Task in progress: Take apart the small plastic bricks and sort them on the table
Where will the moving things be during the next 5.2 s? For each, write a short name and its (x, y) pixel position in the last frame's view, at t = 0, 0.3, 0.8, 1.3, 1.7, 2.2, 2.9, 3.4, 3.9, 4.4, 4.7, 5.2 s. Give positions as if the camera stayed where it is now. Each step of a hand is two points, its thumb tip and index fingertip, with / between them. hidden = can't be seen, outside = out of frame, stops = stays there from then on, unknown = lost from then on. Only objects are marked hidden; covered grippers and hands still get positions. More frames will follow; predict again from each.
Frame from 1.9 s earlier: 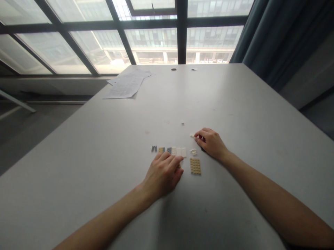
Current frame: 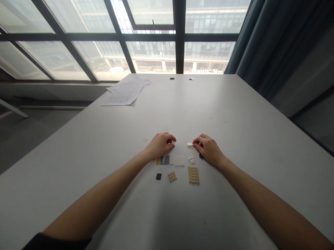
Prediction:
thin white plate: (190, 144) (191, 144) (173, 151) (176, 156) (178, 156) (179, 157) (179, 159) (176, 158) (180, 152) stops
short gray plates: (152, 156) (152, 156) (152, 156) (152, 156) (153, 157) hidden hidden hidden hidden hidden hidden (146, 158)
bunch of tan and gray plates: (159, 161) (159, 161) (159, 161) (159, 161) (159, 161) (159, 160) (159, 160) (149, 160) (152, 158) (154, 156) (155, 156) (152, 157)
left hand: (172, 144)/(176, 143) (174, 143)/(176, 139) (163, 160)/(163, 152) (155, 165)/(158, 151) (153, 159)/(155, 155) (155, 159)/(158, 155) (160, 166)/(163, 156) (164, 163)/(164, 152) (164, 167)/(164, 153) (164, 164)/(168, 153) (158, 161)/(159, 155) (155, 163)/(157, 152)
right hand: (194, 144)/(194, 145) (195, 142)/(194, 145) (180, 149)/(178, 153) (182, 157)/(181, 159) (184, 158)/(183, 160) (185, 158)/(184, 159) (185, 159)/(184, 161) (180, 161)/(182, 161) (185, 156)/(186, 156) stops

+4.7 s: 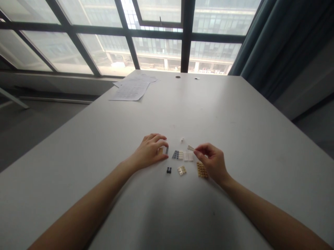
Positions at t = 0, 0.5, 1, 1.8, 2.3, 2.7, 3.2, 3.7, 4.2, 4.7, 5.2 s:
thin white plate: (191, 148) (191, 149) (188, 151) (180, 142) (172, 144) hidden hidden hidden hidden hidden hidden
left hand: (167, 156)/(168, 149) (164, 157)/(166, 147) (178, 155)/(177, 145) (180, 145)/(180, 143) (172, 143)/(173, 144) (172, 148)/(172, 144) (170, 150)/(173, 146) (173, 156)/(176, 154) (175, 159)/(176, 156) stops
right hand: (196, 151)/(197, 152) (195, 152)/(196, 153) (192, 155)/(194, 155) (189, 158)/(191, 159) (189, 160)/(190, 161) (186, 166)/(184, 165) (181, 172)/(179, 167) (178, 171)/(177, 166) (178, 171)/(177, 165) (179, 170)/(176, 162) (182, 166)/(179, 161)

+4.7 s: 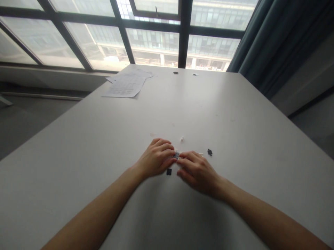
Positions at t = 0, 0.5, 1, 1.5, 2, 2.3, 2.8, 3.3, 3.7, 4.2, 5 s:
left hand: (175, 159)/(176, 156) (175, 159)/(176, 156) (175, 159)/(176, 156) (174, 158)/(176, 155) (174, 157)/(176, 154) (173, 156)/(175, 154) (172, 155)/(175, 154) (173, 155)/(175, 154) (166, 145)/(168, 143) (169, 148)/(170, 146) (171, 151)/(172, 151)
right hand: (179, 171)/(176, 164) (182, 167)/(179, 162) (182, 167)/(179, 164) (197, 148)/(196, 148) (198, 158)/(196, 150) (195, 173)/(188, 169) (191, 173)/(186, 169) (201, 162)/(196, 157) (205, 162)/(201, 157) (202, 167)/(199, 160) (200, 174)/(198, 161)

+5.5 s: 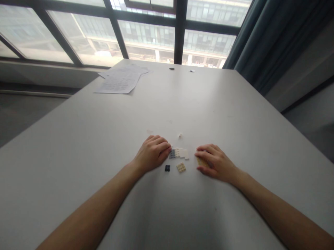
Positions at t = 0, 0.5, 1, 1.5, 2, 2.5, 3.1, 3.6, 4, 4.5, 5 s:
cluster of tiny black pieces: hidden hidden hidden hidden (211, 151) (210, 151) (212, 150) (211, 148) (210, 149) (210, 149) (226, 134)
left hand: (170, 149)/(170, 150) (170, 149)/(170, 151) (171, 149)/(171, 150) (170, 149)/(172, 149) (169, 148)/(171, 147) (202, 179)/(204, 167) (208, 168)/(210, 153) (207, 164)/(209, 150) (174, 155)/(180, 146) (160, 157)/(165, 149) (158, 155)/(162, 148)
right hand: (199, 168)/(195, 156) (199, 167)/(195, 155) (199, 162)/(196, 153) (200, 164)/(197, 149) (212, 168)/(208, 147) (210, 155)/(208, 148) (216, 152)/(212, 149) (216, 147)/(210, 146) (214, 149)/(208, 148) (209, 152)/(205, 149) (225, 136)/(223, 134)

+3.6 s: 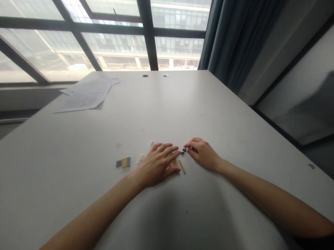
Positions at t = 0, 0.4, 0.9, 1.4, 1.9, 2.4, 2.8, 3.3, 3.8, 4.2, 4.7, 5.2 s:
white curved pieces: (172, 155) (172, 155) (172, 155) (172, 155) (186, 149) (199, 144) (204, 145) stops
cluster of tiny black pieces: (183, 151) (183, 152) (183, 152) (199, 134) stops
bunch of long tan plates: (178, 166) (178, 166) (178, 166) (178, 166) (176, 166) (180, 163) (187, 153) (191, 141) (194, 143) stops
left hand: (179, 169)/(181, 154) (141, 168)/(147, 157) (127, 173)/(133, 163) (126, 171)/(130, 162) (179, 204)/(179, 178) (184, 195)/(185, 170) (191, 183)/(193, 159) (197, 166)/(200, 148) (183, 154)/(183, 136) (139, 200)/(145, 182) (161, 205)/(165, 179) (205, 175)/(205, 159)
right hand: (189, 149)/(184, 149) (187, 152)/(181, 152) (183, 156)/(179, 154) (199, 136)/(197, 134) (176, 160)/(168, 159) (202, 148)/(197, 146) (197, 164)/(191, 159) (199, 151)/(195, 146) (203, 150)/(200, 142) (181, 171)/(174, 163) (169, 184)/(163, 180) (209, 162)/(203, 157)

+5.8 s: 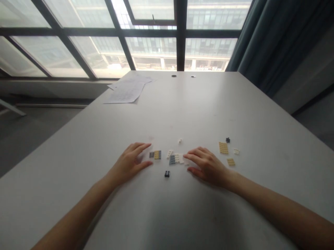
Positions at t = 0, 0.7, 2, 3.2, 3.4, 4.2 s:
bunch of tan and gray plates: (158, 155) (160, 149) (211, 141) stops
bunch of smooth white tiles: (182, 159) (182, 159) (185, 158) (212, 152) stops
left hand: (151, 161)/(151, 145) (164, 153)/(164, 145) (138, 168)/(139, 161) (139, 170)/(142, 164) (139, 169)/(141, 164) (154, 159)/(155, 150)
right hand: (189, 167)/(183, 158) (204, 162)/(199, 153) (185, 165)/(181, 150) (210, 155)/(209, 150) (210, 155)/(208, 150) (175, 166)/(174, 153)

